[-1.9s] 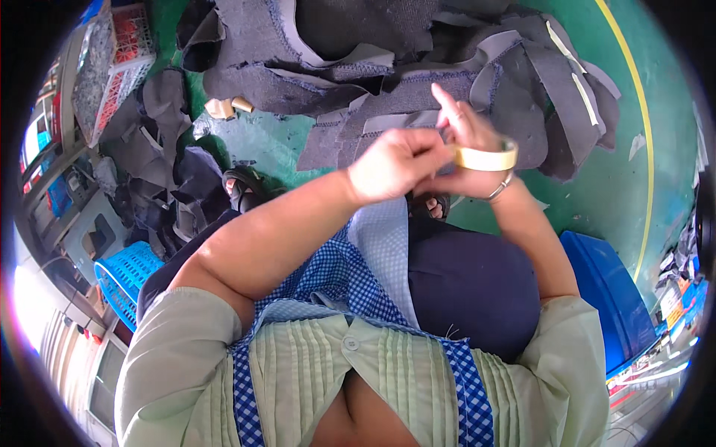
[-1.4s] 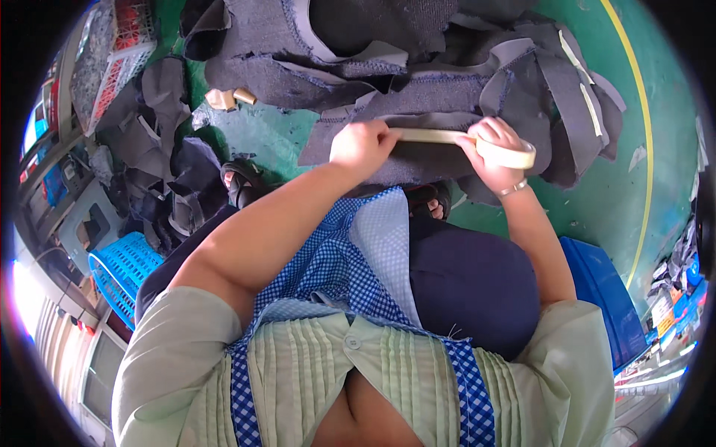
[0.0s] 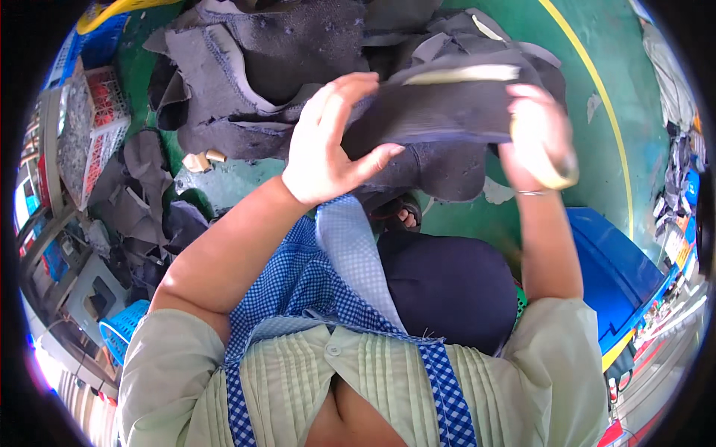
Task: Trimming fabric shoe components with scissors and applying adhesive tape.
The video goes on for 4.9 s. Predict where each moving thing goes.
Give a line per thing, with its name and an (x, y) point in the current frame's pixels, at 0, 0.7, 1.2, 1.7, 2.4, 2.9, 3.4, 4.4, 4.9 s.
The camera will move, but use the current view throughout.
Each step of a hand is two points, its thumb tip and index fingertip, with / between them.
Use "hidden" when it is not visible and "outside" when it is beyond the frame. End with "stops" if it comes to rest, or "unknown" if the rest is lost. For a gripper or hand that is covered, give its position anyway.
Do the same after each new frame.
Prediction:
roll of pale yellow tape: (548, 165) (475, 166) (442, 147) (451, 128) (436, 130) (525, 176) (473, 163) (468, 130) (439, 166)
gray fabric shoe piece: (447, 106) (521, 37) stops
gray fabric shoe piece: (431, 168) (409, 127) (386, 138) (386, 138) (396, 161) (440, 123) (500, 69) stops
gray fabric shoe piece: hidden hidden hidden hidden hidden (403, 172) (405, 144) (402, 172) (392, 171)
left hand: (385, 149)/(375, 97) (354, 163)/(361, 130) (401, 157)/(393, 170) (354, 139)/(350, 146) (363, 192)/(380, 157) (381, 140)/(395, 114) (361, 184)/(370, 150) (390, 135)/(390, 150) (349, 161)/(335, 165)
right hand: (516, 115)/(518, 110) (450, 155)/(447, 150) (391, 199)/(400, 102) (437, 114)/(448, 77) (406, 154)/(414, 145) (500, 146)/(500, 138) (448, 142)/(447, 139) (430, 149)/(431, 80) (404, 163)/(418, 161)

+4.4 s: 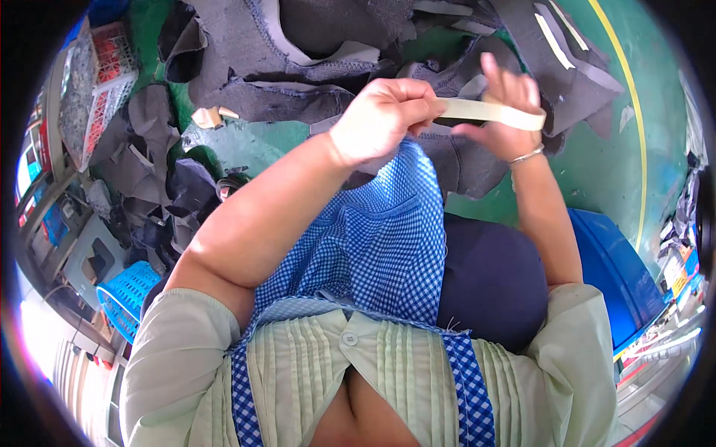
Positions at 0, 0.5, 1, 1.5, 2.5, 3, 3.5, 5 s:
roll of pale yellow tape: (518, 117) (472, 147) (477, 119) (637, 189) (494, 114) (467, 117) (478, 148) (493, 130)
gray fabric shoe piece: (447, 151) (422, 145) (429, 144) (588, 87) (534, 46) (534, 46) (534, 46) hidden
gray fabric shoe piece: hidden hidden hidden (454, 148) (454, 148) (419, 131) (424, 128) (549, 43)
left hand: (439, 108)/(437, 124) (376, 129)/(360, 131) (394, 161)/(410, 133) (514, 60)/(540, 34) (379, 109)/(368, 109) (383, 158)/(403, 124) (386, 154)/(401, 121) (400, 156)/(408, 135)
right hand: (468, 129)/(482, 58) (435, 139)/(449, 139) (445, 150)/(455, 140) (630, 140)/(642, 141) (454, 106)/(460, 99) (431, 114)/(443, 110) (449, 170)/(452, 125) (447, 137)/(464, 120)

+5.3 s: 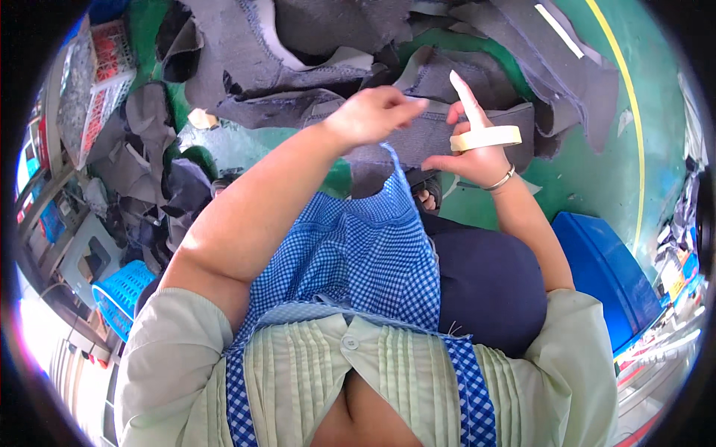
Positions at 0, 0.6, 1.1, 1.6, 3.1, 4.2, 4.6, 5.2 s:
roll of pale yellow tape: (486, 139) (516, 129) (480, 129) (501, 105) (485, 157) (482, 143) (482, 127) (652, 212)
gray fabric shoe piece: (420, 136) (420, 136) (426, 134) (438, 128) (592, 84) (592, 84) (592, 84) hidden
gray fabric shoe piece: hidden hidden hidden hidden (425, 127) (422, 131) (429, 135) (634, 94)
left hand: (428, 114)/(412, 122) (415, 103)/(399, 101) (399, 130)/(394, 106) (409, 130)/(413, 114) (379, 176)/(397, 150) (400, 100)/(381, 94) (392, 154)/(418, 123) (423, 127)/(438, 100)
right hand: (428, 163)/(450, 82) (504, 109)/(499, 86) (445, 123)/(458, 120) (469, 143)/(478, 109) (447, 161)/(465, 142) (447, 129)/(457, 136) (444, 136)/(456, 137) (643, 158)/(652, 156)

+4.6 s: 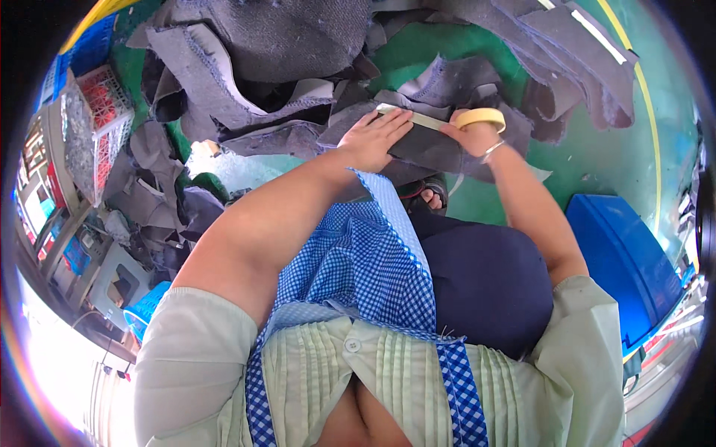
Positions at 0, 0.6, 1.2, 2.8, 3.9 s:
roll of pale yellow tape: (480, 118) (661, 199) (444, 115) (626, 154) (452, 120)
gray fabric shoe piece: (423, 136) (626, 66) (623, 88) stops
gray fabric shoe piece: hidden (447, 127) (447, 127) (502, 38) (506, 30)
left hand: (392, 157)/(414, 124) (412, 133)/(421, 104) (420, 117)/(420, 140) (376, 109)/(385, 80) (427, 126)/(426, 140)
right hand: (442, 132)/(456, 131) (648, 140)/(657, 137) (400, 174)/(390, 76) (601, 77)/(607, 68) (398, 170)/(406, 75)

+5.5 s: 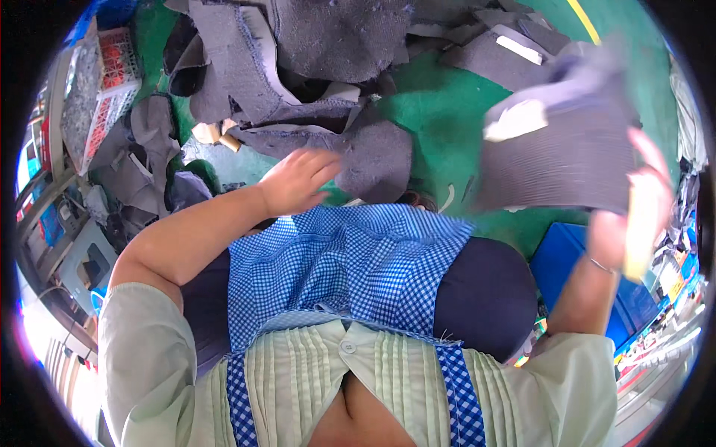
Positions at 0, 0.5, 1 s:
roll of pale yellow tape: (640, 226) (613, 152) (533, 97)
gray fabric shoe piece: (554, 151) (583, 88) (591, 98)
left hand: (324, 197)/(339, 169) (327, 175)/(337, 157) (310, 176)/(322, 155)
right hand: (630, 158)/(627, 159) (590, 136)/(606, 122) (516, 79)/(527, 71)

